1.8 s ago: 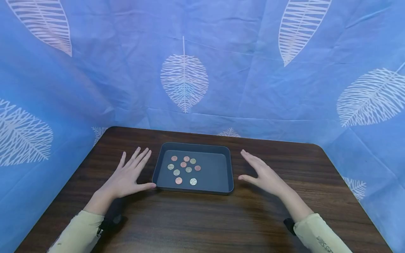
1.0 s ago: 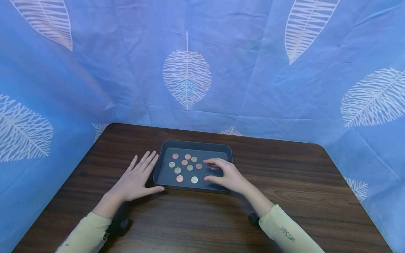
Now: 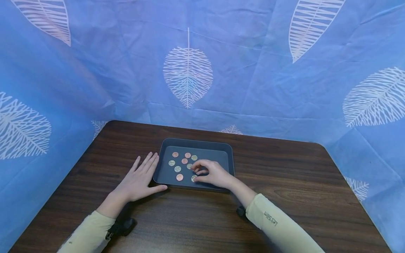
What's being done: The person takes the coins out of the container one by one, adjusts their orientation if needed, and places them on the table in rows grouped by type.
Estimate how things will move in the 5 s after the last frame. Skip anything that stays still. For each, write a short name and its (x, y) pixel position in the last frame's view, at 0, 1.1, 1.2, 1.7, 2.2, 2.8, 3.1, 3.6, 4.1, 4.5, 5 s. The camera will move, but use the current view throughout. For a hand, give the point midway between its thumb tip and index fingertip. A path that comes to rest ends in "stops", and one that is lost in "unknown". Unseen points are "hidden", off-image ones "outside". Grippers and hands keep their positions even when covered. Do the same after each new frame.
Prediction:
gold coin: (194, 179) (194, 179) (194, 179) (194, 179) (196, 180) (196, 179) (194, 178) (211, 167) (232, 158) (239, 158) (241, 161)
right hand: (197, 175) (196, 178) (196, 178) (197, 179) (197, 179) (197, 183) (197, 179) (214, 167) (235, 158) (243, 157) (245, 159)

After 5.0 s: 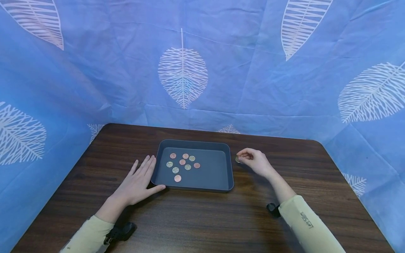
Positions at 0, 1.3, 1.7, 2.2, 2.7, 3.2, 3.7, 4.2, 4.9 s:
right hand: (243, 158) (242, 162) (242, 163) (242, 163) (242, 163) (241, 158) (226, 153) (205, 158) (182, 167)

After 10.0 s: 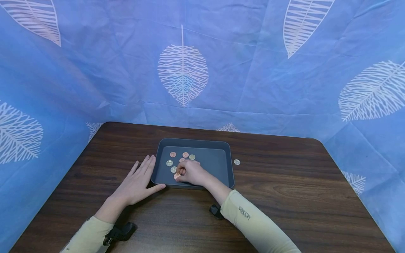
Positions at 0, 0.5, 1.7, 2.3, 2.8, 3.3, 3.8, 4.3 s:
copper coin: (177, 176) (178, 177) (192, 171) (211, 167) (233, 161) (241, 165) (240, 172) (240, 173)
right hand: (180, 178) (181, 177) (197, 169) (217, 165) (239, 158) (246, 162) (245, 168) (245, 170)

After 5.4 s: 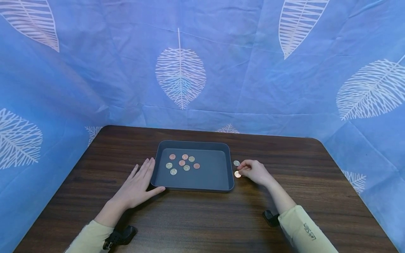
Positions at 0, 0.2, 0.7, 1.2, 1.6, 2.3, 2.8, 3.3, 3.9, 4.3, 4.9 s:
right hand: (244, 171) (244, 170) (240, 162) (221, 160) (205, 162) (200, 165) (200, 167) (201, 166) (201, 167) (202, 166) (207, 163)

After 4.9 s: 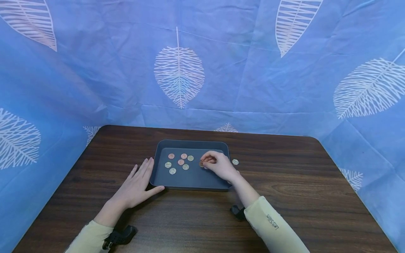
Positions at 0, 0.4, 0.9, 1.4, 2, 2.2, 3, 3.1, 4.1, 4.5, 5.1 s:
copper coin: (202, 164) (216, 159) (234, 158) (242, 161) (245, 171) (245, 172) (246, 173) (246, 173) (246, 174) (246, 174) hidden
right hand: (206, 162) (220, 157) (240, 156) (247, 159) (251, 168) (251, 169) (251, 171) (251, 171) (250, 169) (245, 163) (227, 158)

